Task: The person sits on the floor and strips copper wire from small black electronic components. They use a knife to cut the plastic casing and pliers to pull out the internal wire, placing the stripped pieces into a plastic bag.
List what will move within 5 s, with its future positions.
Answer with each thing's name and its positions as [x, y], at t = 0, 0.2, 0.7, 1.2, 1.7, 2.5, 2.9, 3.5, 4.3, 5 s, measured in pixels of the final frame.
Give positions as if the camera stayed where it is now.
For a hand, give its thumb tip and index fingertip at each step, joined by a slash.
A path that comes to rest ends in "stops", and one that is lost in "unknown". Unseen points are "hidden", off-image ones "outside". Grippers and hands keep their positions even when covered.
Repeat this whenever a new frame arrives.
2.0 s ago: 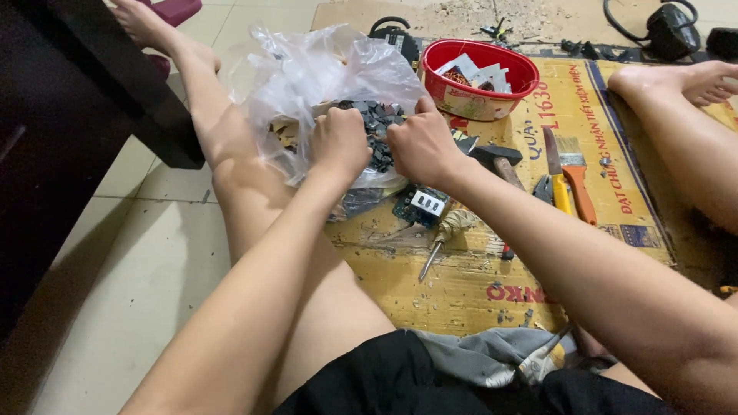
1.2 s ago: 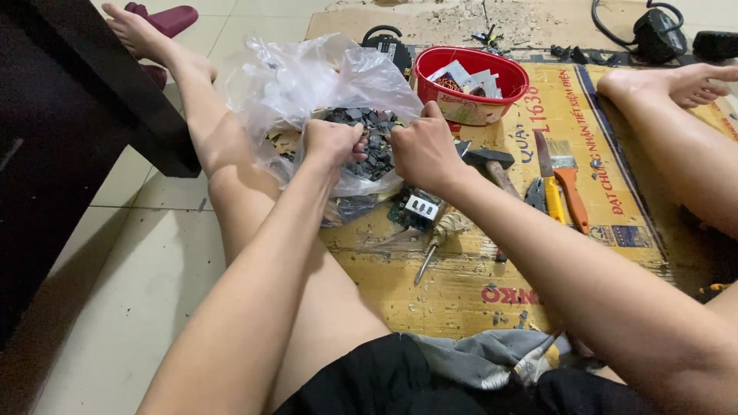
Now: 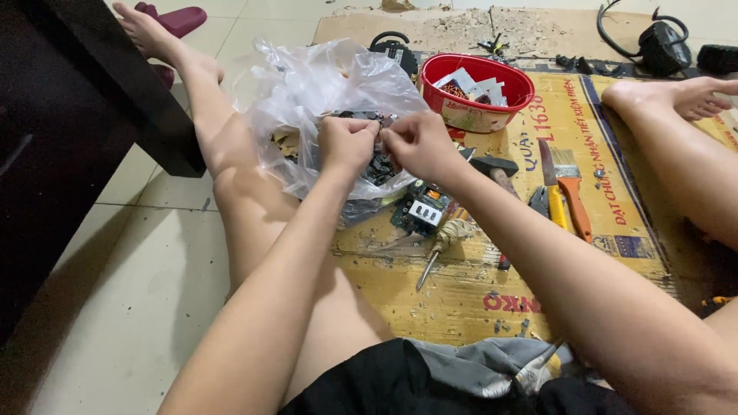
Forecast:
small black component with copper wire: [382, 124] [387, 141] [379, 139] hidden hidden hidden hidden hidden [371, 149] [369, 147]
hammer with wooden handle: [505, 187] [505, 187] [505, 187] [505, 187] [540, 223] [597, 210] stops
pliers with red and black handles: [537, 204] [537, 204] [537, 204] [537, 204] [537, 204] [537, 204] [552, 218] [557, 215] [427, 209] [421, 206]
left hand: [373, 126]/[379, 126] [377, 136]/[383, 144] [370, 139]/[363, 137] [359, 139]/[363, 144] [356, 155]/[363, 160] [363, 151]/[366, 164] [367, 154]/[364, 157] [366, 139]/[371, 150] [365, 143]/[365, 138] [362, 141]/[370, 138]
right hand: [382, 136]/[388, 158] [401, 150]/[413, 164] [404, 143]/[408, 151] [448, 137]/[458, 142] [545, 222]/[552, 233] [575, 217]/[604, 248] [531, 219]/[551, 241] [526, 218]/[533, 233] [415, 199]/[393, 198] [410, 196]/[385, 201]

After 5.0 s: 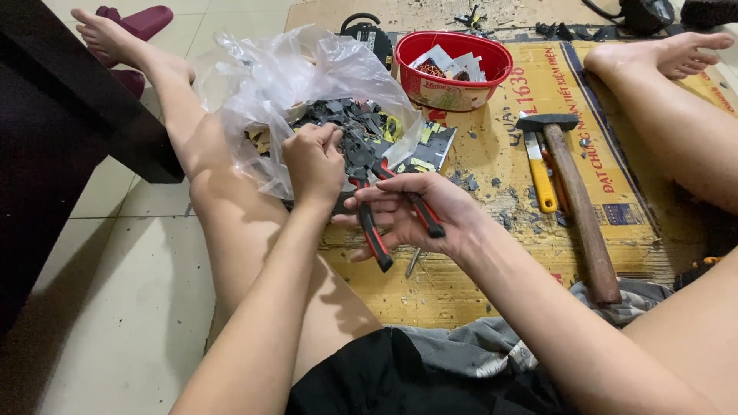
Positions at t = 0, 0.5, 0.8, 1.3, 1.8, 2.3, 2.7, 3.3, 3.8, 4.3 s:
pliers with red and black handles: [381, 190] [384, 192] [387, 192] [378, 187] [406, 177] [398, 196] [385, 191] [387, 191] [403, 198] [398, 199]
left hand: [334, 131]/[342, 128] [338, 135]/[344, 133] [340, 138]/[345, 141] [342, 143]/[342, 154] [333, 145]/[334, 149] [327, 139]/[333, 142] [328, 134]/[333, 140] [334, 139]/[336, 145] [341, 137]/[343, 140] [344, 143]/[345, 138]
right hand: [383, 183]/[359, 190] [392, 178]/[368, 189] [387, 181]/[377, 194] [370, 206]/[377, 217] [405, 199]/[407, 201] [390, 201]/[390, 199] [387, 198]/[372, 200] [390, 198]/[373, 203] [401, 200]/[388, 201] [409, 198]/[384, 203]

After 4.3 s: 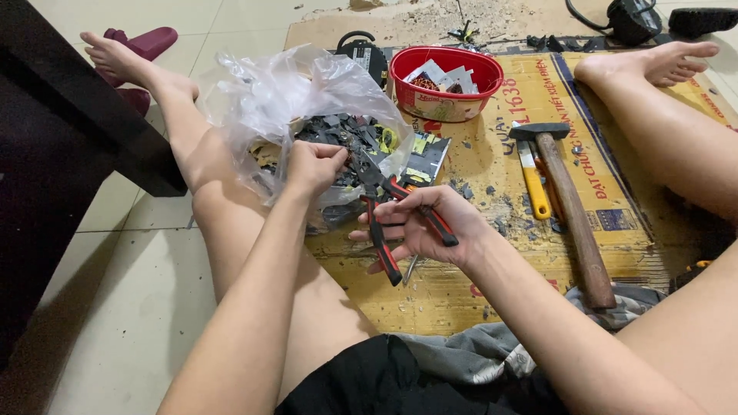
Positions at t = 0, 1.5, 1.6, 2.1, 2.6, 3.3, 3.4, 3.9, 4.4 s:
pliers with red and black handles: [390, 205] [388, 203] [385, 204] [382, 209] [384, 210] [385, 201] [391, 200] [399, 193] [402, 196]
left hand: [342, 153]/[343, 149] [343, 160]/[343, 151] [342, 162]/[342, 155] [330, 151]/[329, 156] [340, 156]/[339, 157] [339, 155]/[344, 155] [334, 147]/[338, 151] [336, 145]/[341, 150] [346, 160]/[348, 168]
right hand: [404, 205]/[380, 210] [391, 186]/[391, 199] [388, 191]/[389, 203] [378, 214]/[373, 227] [381, 213]/[368, 225] [380, 190]/[375, 199] [382, 191]/[378, 199] [409, 216]/[413, 215] [410, 212]/[418, 210]

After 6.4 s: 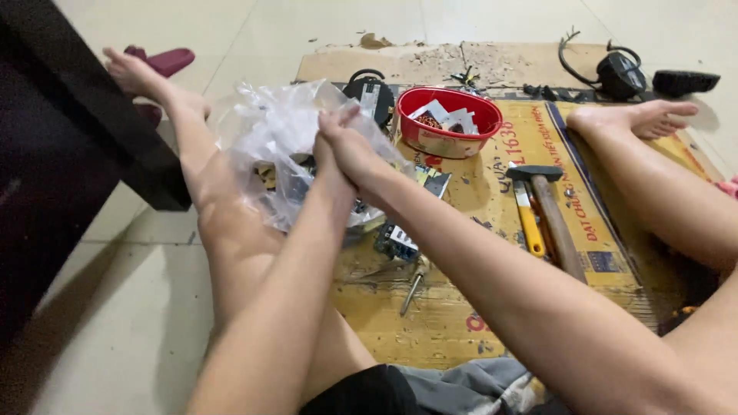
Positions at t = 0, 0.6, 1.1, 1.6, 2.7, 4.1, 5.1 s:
clear plastic bag of black scraps: [306, 157] [342, 154] [332, 160] stops
left hand: [342, 112]/[357, 107] [369, 186]/[349, 196] [334, 113]/[358, 112] [361, 138]/[351, 126] [334, 103]/[355, 114] [364, 108]/[355, 115] [369, 163]/[370, 156]
right hand: [342, 112]/[333, 137] [412, 107]/[414, 113] [328, 142]/[333, 154] [347, 144]/[349, 145] [316, 107]/[309, 128] [364, 97]/[358, 96] [346, 124]/[350, 135]

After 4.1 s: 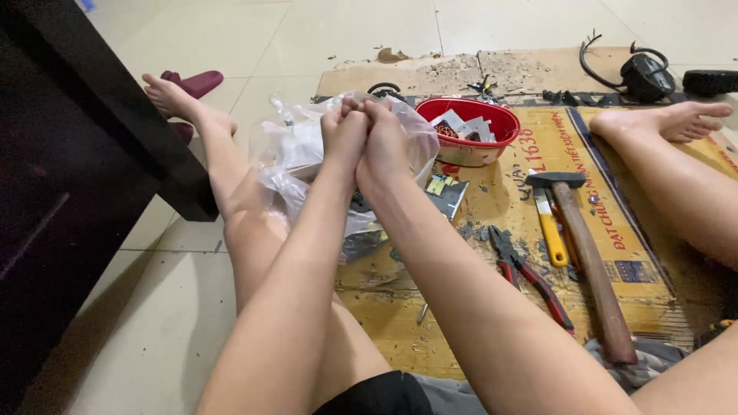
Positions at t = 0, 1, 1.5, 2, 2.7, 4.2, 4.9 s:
left hand: [367, 113]/[359, 120] [373, 166]/[374, 159] [358, 139]/[355, 132] [373, 103]/[382, 76] [411, 108]/[435, 119] [444, 251]/[437, 243] [445, 233]/[447, 225]
right hand: [366, 101]/[361, 100] [350, 128]/[354, 139] [364, 118]/[381, 143] [322, 131]/[332, 124] [380, 73]/[373, 91] [522, 259]/[524, 258] [511, 265]/[507, 279]

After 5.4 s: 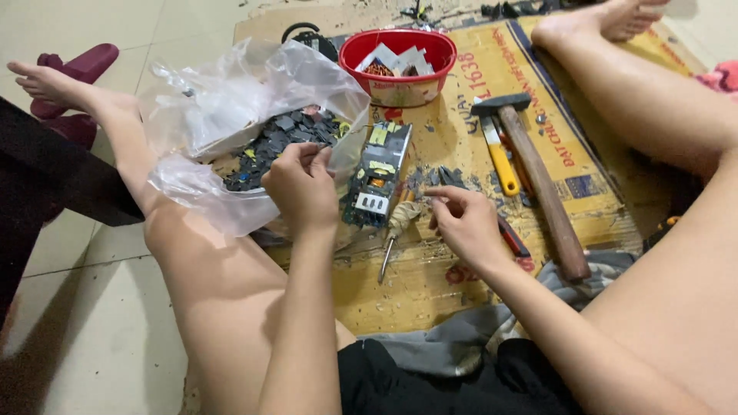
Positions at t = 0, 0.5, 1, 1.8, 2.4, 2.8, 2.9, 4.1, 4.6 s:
small black component with copper wire: [326, 149] [282, 154] [254, 135] [278, 129] [268, 121] [269, 127] [273, 129] [290, 125] [307, 160]
clear plastic bag of black scraps: [259, 138] [239, 141] [200, 161] stops
left hand: [328, 150]/[323, 152] [284, 157]/[283, 150] [251, 137]/[251, 129] [274, 129]/[271, 125] [264, 122]/[265, 126] [263, 129]/[267, 118] [264, 133]/[268, 124] [283, 129]/[285, 118] [296, 156]/[298, 149]
right hand: [434, 204]/[423, 196] [307, 102]/[309, 137] [261, 129]/[273, 157] [292, 124]/[305, 128] [278, 112]/[278, 141] [269, 139]/[284, 158] [277, 143]/[294, 153] [298, 121]/[274, 145] [316, 168]/[324, 178]

